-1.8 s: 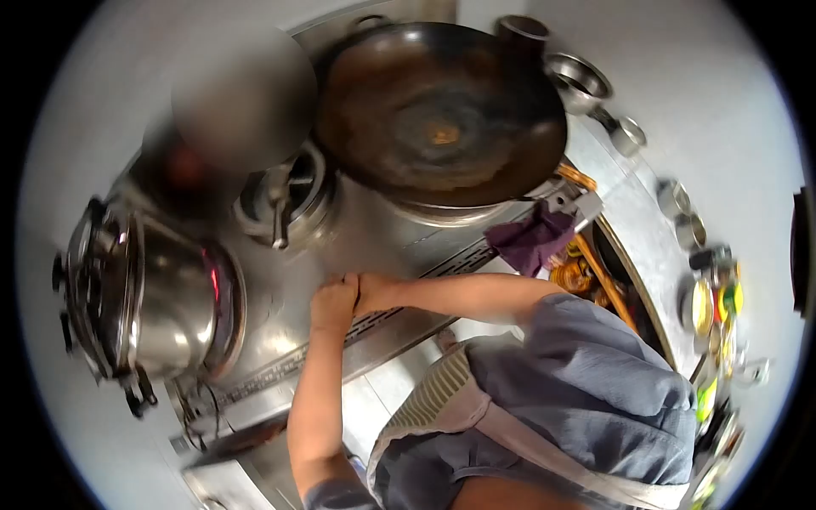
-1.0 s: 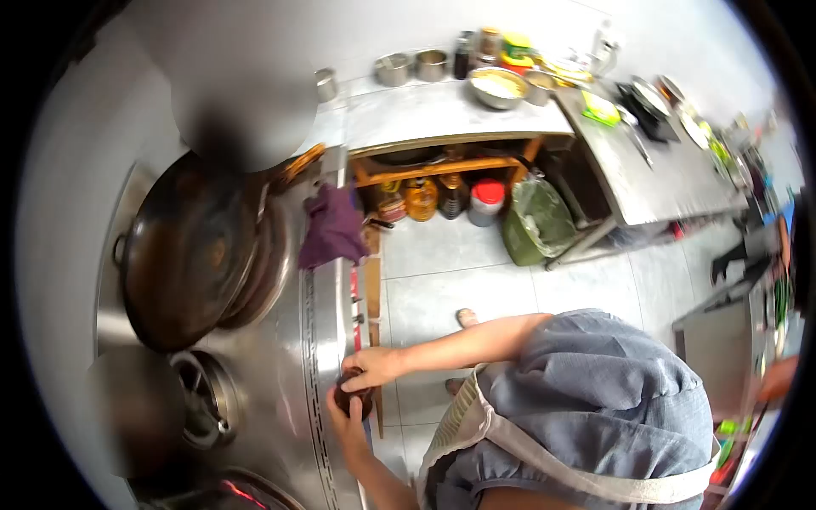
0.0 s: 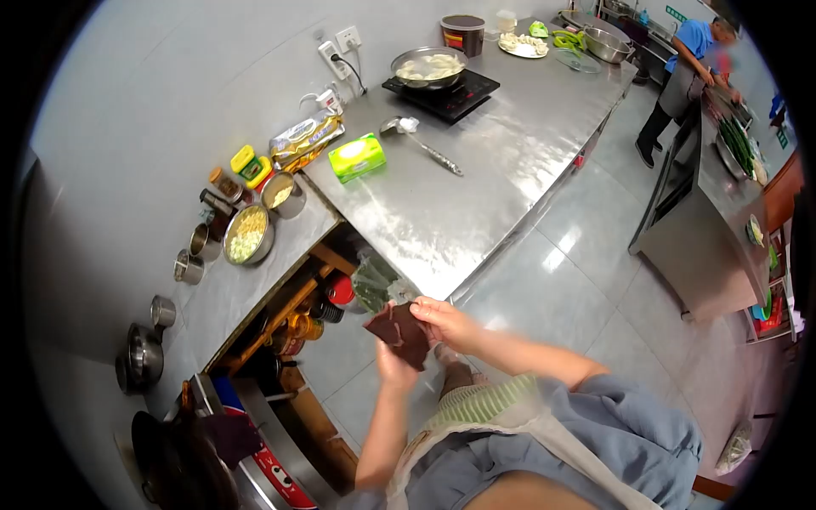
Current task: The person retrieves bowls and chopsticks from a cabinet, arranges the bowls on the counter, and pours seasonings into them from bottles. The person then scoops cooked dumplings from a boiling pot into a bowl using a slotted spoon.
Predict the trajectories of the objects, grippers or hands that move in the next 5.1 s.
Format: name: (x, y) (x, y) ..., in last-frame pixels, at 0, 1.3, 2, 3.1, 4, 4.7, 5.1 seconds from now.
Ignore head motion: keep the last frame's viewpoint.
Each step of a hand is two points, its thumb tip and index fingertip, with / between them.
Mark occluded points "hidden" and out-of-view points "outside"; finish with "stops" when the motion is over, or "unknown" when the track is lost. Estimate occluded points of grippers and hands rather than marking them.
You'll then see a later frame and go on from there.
dark brown cloth: (400, 334) (431, 228) (433, 223) (461, 193) (517, 159) (433, 178) (430, 173)
green tissue pack: (357, 157) (369, 167) (321, 118) (299, 120) stops
steel ladle: (421, 144) (421, 144) (421, 144) (421, 144) (421, 144) (413, 139) (401, 141)
left hand: (380, 322)/(392, 305) (342, 168)/(337, 170) (318, 124)/(311, 89) (445, 209)/(445, 190) (513, 153)/(504, 152) (437, 176)/(420, 170) (443, 175)/(426, 166)
right hand: (414, 305)/(414, 319) (451, 197)/(453, 209) (451, 196)/(454, 207) (453, 212)/(449, 198) (520, 150)/(513, 146) (450, 150)/(450, 139) (440, 147)/(435, 138)

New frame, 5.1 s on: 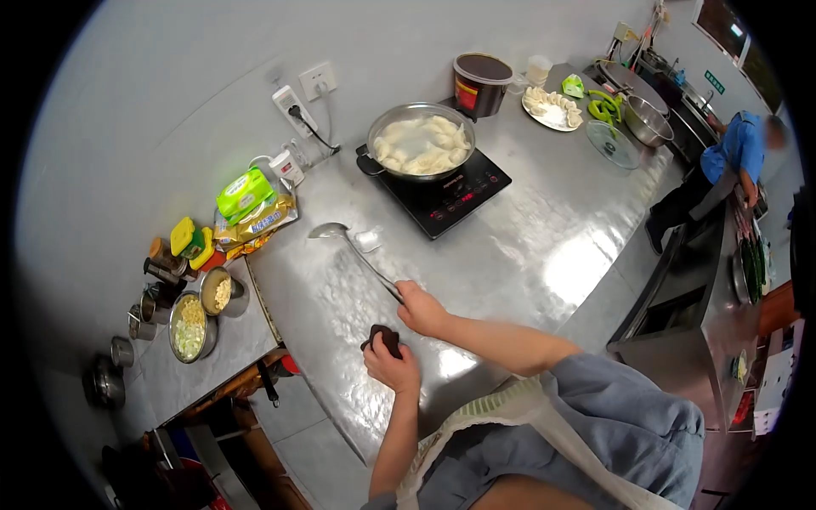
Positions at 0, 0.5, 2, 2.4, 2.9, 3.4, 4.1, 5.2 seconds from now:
dark brown cloth: (384, 342) (390, 339) (387, 336) (390, 335) (392, 335) (391, 336) (378, 326) hidden
steel ladle: (362, 259) (495, 154) (458, 140) (478, 150) (488, 149) (415, 211) (395, 255) hidden
left hand: (401, 345)/(380, 332) (405, 345)/(385, 332) (403, 341)/(382, 330) (404, 341)/(382, 330) (404, 341)/(383, 330) (404, 341)/(387, 331) (383, 317)/(359, 296) (692, 416)/(690, 408)
right hand: (404, 306)/(401, 288) (549, 179)/(533, 163) (489, 158)/(484, 151) (511, 168)/(502, 162) (510, 176)/(502, 155) (464, 260)/(455, 234) (450, 321)/(446, 302) (685, 448)/(683, 446)

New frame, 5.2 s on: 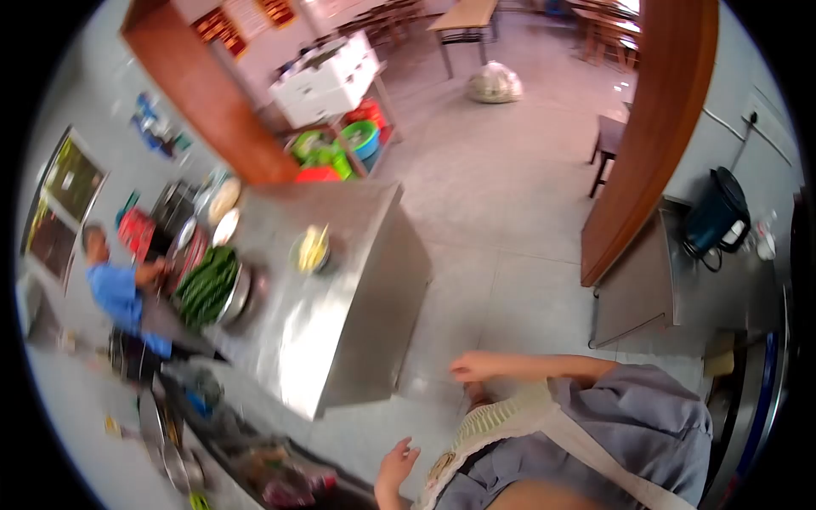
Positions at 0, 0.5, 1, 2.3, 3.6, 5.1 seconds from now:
glass cabinet door with label: hidden hidden hidden (672, 38) (672, 38) (746, 79)
left hand: (417, 447)/(407, 436) (493, 44)/(495, 33) (508, 11)/(508, 12) (612, 34)/(615, 35) (723, 80)/(727, 82) (738, 86)/(740, 91)
right hand: (460, 380)/(457, 375) (601, 303)/(601, 308) (553, 137)/(552, 139) (618, 89)/(619, 94) (673, 98)/(670, 100) (722, 118)/(721, 122)

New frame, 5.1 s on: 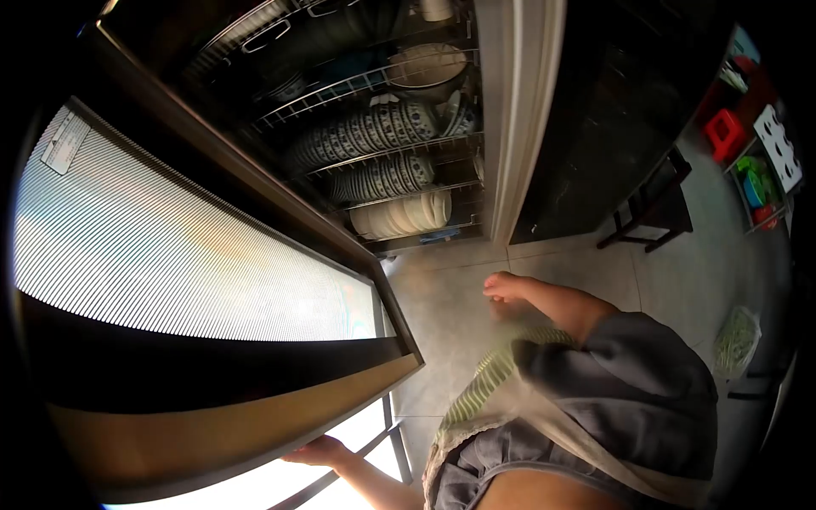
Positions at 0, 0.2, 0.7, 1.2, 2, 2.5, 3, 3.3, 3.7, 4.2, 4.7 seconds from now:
glass cabinet door with label: (223, 287) (213, 265) (220, 286) (225, 269) (239, 225) (294, 243) (439, 39) outside stops
dark glass cabinet door: (612, 115) (612, 115) (612, 115) (612, 115) (612, 115) (612, 115) (612, 115) (612, 115) (632, 96) (763, 251) hidden
stack of green bowls: hidden hidden hidden hidden (441, 169) (503, 290) (579, 311) (554, 324) (510, 335) (528, 278) (565, 235)
left hand: (274, 449)/(271, 425) (277, 453)/(269, 434) (282, 439)/(279, 432) (280, 429)/(278, 423) (280, 432)/(278, 425) (341, 428)/(330, 406) (563, 325)/(546, 316) (544, 346)/(537, 329) (504, 360)/(494, 338) (515, 303)/(507, 281) (559, 252)/(549, 234)
right hand: (481, 292)/(484, 288) (441, 236)/(453, 225) (394, 172)/(412, 154) (410, 162)/(413, 163) (452, 169)/(465, 157) (528, 291)/(520, 266) (604, 301)/(583, 272) (594, 287)/(569, 256) (562, 111)/(583, 104) (717, 330)/(712, 319) (635, 313)/(631, 316)

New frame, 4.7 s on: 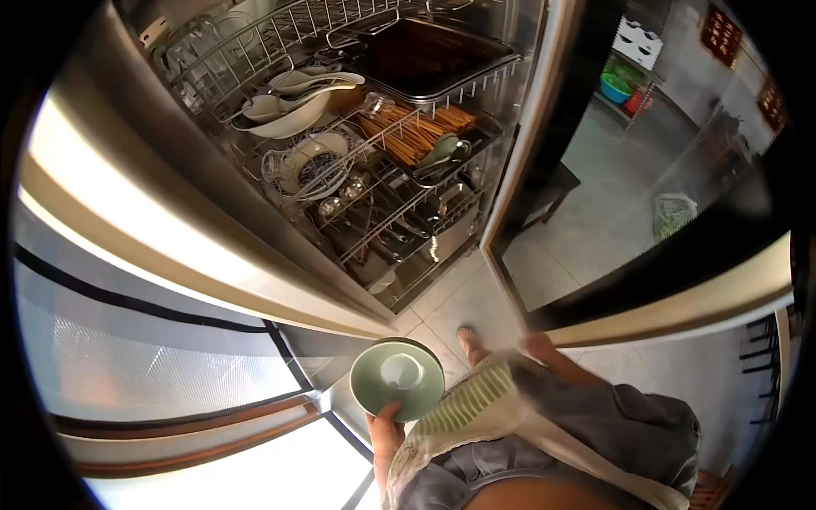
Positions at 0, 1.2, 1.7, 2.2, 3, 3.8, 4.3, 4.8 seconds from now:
stack of green bowls: (396, 380) (385, 355) (391, 349) (389, 348) (391, 341) stops
left hand: (396, 403)/(384, 385) (403, 372)/(385, 366) (407, 365)/(389, 361) (406, 367)/(390, 363) (406, 359)/(388, 353) (406, 357)/(386, 351) stops
right hand: (533, 337)/(532, 340) (431, 115)/(433, 110) (432, 108)/(434, 104) (436, 106)/(438, 103) (445, 100)/(447, 98) (449, 98)/(451, 96) (449, 99)/(451, 97) (446, 106)/(448, 105)

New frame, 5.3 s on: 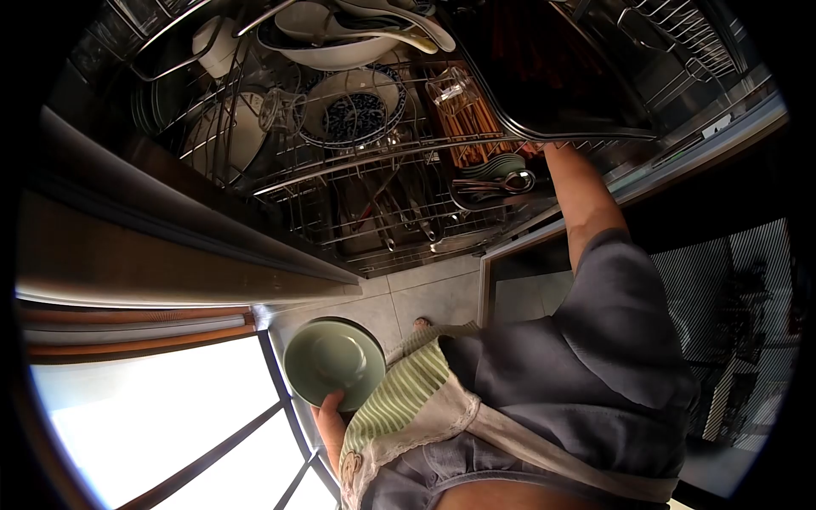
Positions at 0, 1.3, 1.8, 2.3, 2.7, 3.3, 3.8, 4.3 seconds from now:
dark glass cabinet door: (720, 312) (720, 312) outside (721, 408) (649, 387) (666, 214) hidden hidden
stack of green bowls: (334, 363) (338, 393) (412, 458) (509, 506) (554, 471) (643, 369) (691, 277) (701, 202)
bunch of wooden chopsticks: hidden (566, 216) outside (664, 461) (616, 486) (667, 408) (727, 290) (723, 193)
left hand: (340, 392)/(329, 371) (326, 418)/(323, 394) (388, 471)/(395, 454) outside/(500, 503) (534, 490)/(537, 476) (636, 374)/(634, 364) (690, 284)/(687, 276) (701, 205)/(697, 203)
right hand: (528, 124)/(530, 125) (545, 264)/(551, 263) outside (633, 478)/(625, 472) outside/(575, 504) (657, 411)/(652, 413) (721, 303)/(719, 307) (724, 209)/(723, 213)

